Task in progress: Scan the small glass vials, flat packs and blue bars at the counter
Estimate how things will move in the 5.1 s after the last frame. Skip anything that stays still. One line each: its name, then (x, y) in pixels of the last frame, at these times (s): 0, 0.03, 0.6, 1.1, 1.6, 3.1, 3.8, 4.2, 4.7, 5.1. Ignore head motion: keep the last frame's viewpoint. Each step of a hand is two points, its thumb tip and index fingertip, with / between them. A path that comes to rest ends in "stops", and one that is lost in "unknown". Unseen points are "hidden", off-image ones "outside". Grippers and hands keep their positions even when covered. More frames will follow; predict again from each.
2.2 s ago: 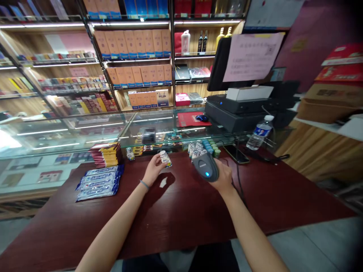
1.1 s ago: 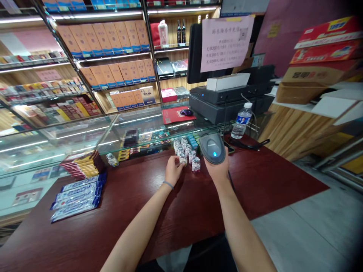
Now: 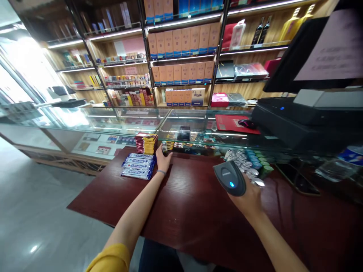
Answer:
gray handheld barcode scanner: (230, 178) (229, 179) (224, 182) (226, 182) (214, 190) (279, 176) (290, 177) (285, 170) (245, 155) (202, 163)
small glass vial: (165, 150) (165, 149) (167, 147) (186, 157) (186, 162) (232, 174) (243, 180) (240, 184) stops
left hand: (172, 153)/(163, 143) (172, 153)/(163, 143) (170, 151)/(166, 143) (185, 156)/(182, 147) (185, 160)/(183, 151) (239, 182)/(231, 171) (247, 189)/(238, 180) (240, 191)/(230, 173) (173, 156)/(166, 147) (150, 149)/(145, 144)
right hand: (230, 181)/(233, 174) (229, 182)/(232, 174) (223, 184)/(225, 177) (227, 186)/(228, 177) (221, 196)/(217, 188) (269, 181)/(284, 174) (274, 180)/(293, 176) (272, 173)/(288, 170) (234, 160)/(248, 156) (199, 166)/(203, 159)

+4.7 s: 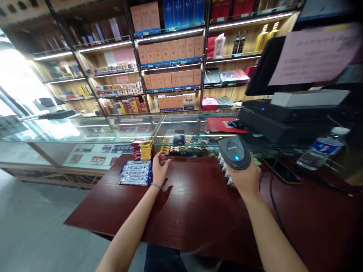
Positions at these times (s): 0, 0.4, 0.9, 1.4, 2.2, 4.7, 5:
gray handheld barcode scanner: (234, 153) (197, 163) (192, 170) (198, 169) (198, 177) hidden hidden
red and yellow flat pack: (143, 143) (143, 143) (141, 143) (145, 144) (166, 155) (207, 158) (207, 158)
left hand: (171, 159)/(163, 152) (148, 155)/(142, 150) (144, 150)/(146, 141) (144, 149)/(145, 144) (165, 159)/(165, 155) (196, 161)/(200, 154) (161, 152)/(163, 146)
right hand: (225, 158)/(237, 153) (195, 167)/(198, 160) (193, 172)/(193, 167) (198, 173)/(199, 164) (203, 183)/(201, 176) unknown

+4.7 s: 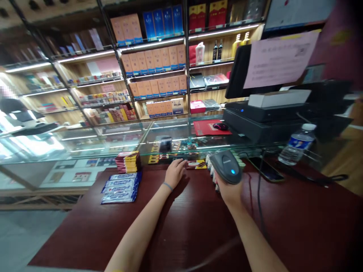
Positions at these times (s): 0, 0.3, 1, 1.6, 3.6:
gray handheld barcode scanner: hidden hidden (182, 181) (191, 179) (242, 163)
red and yellow flat pack: (128, 155) (128, 155) (127, 157) (140, 161) (196, 163)
left hand: (183, 168)/(187, 161) (145, 164)/(147, 156) (128, 163)/(131, 156) (137, 163)/(136, 161) (191, 171)/(195, 169)

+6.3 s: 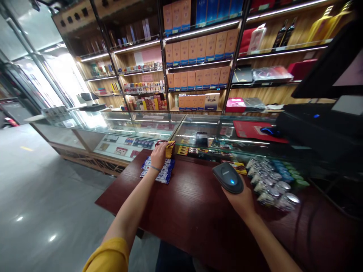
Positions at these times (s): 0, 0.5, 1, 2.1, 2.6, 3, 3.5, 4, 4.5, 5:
gray handheld barcode scanner: (229, 178) (229, 180) (217, 186) (287, 174) (309, 178) (332, 182) (305, 178) (241, 169) (221, 174) (224, 175)
red and yellow flat pack: (166, 144) (186, 158) (188, 157) (221, 159) (235, 164) stops
left hand: (167, 150)/(169, 144) (183, 160)/(183, 156) (184, 161)/(186, 155) (220, 162)/(221, 159) (237, 171)/(238, 171) (238, 171)/(241, 170) (219, 164)/(222, 156) (174, 156)/(176, 150) (168, 152)/(172, 143) (167, 151)/(171, 147)
right hand: (223, 184)/(228, 175) (227, 187)/(231, 176) (220, 193)/(222, 188) (271, 176)/(281, 172) unknown

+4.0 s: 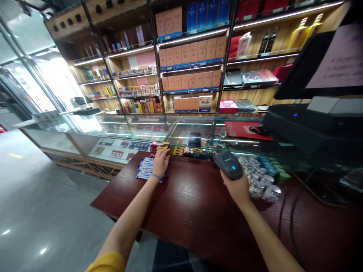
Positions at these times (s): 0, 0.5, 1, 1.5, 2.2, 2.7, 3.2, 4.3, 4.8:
gray handheld barcode scanner: (229, 165) (211, 170) (214, 171) (226, 173) (210, 179) (219, 172) (269, 167) (305, 170) (278, 167)
red and yellow flat pack: (160, 144) (160, 144) (160, 146) (181, 153) (182, 157) (185, 157) (207, 155) (231, 158) (227, 159)
left hand: (168, 155)/(170, 150) (162, 152)/(166, 143) (162, 152)/(165, 148) (177, 154)/(177, 153) (180, 161)/(177, 158) (185, 160)/(181, 157) (206, 159)/(205, 156) (232, 168)/(234, 165) (205, 158)/(204, 150)
right hand: (221, 170)/(228, 164) (208, 178)/(212, 169) (210, 178)/(215, 169) (220, 179)/(227, 168) (213, 187)/(214, 181) (219, 181)/(223, 172) (255, 169)/(263, 164) (284, 167)/(285, 174) (260, 168)/(264, 173)

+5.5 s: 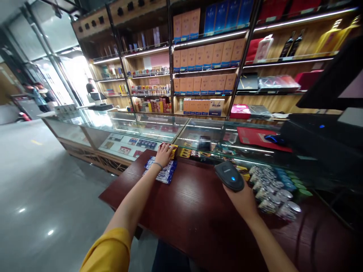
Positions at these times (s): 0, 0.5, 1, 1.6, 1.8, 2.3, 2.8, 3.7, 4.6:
gray handheld barcode scanner: (229, 176) (231, 177) (232, 182) (217, 187) (219, 185) (262, 178) (318, 188) hidden (241, 175)
red and yellow flat pack: (169, 147) (169, 148) (188, 158) (188, 160) (189, 160) (199, 160) (236, 168) (244, 167) hidden
left hand: (174, 153)/(174, 148) (171, 152)/(174, 148) (184, 159)/(184, 158) (185, 162)/(185, 159) (188, 163)/(185, 159) (200, 161)/(197, 159) (236, 174)/(238, 170) (250, 181)/(249, 172) (170, 153)/(173, 146)
right hand: (224, 183)/(230, 173) (225, 184)/(232, 173) (228, 189)/(234, 179) (219, 195)/(220, 187) (220, 194)/(223, 184) (254, 182)/(262, 175) (298, 185)/(299, 184) unknown

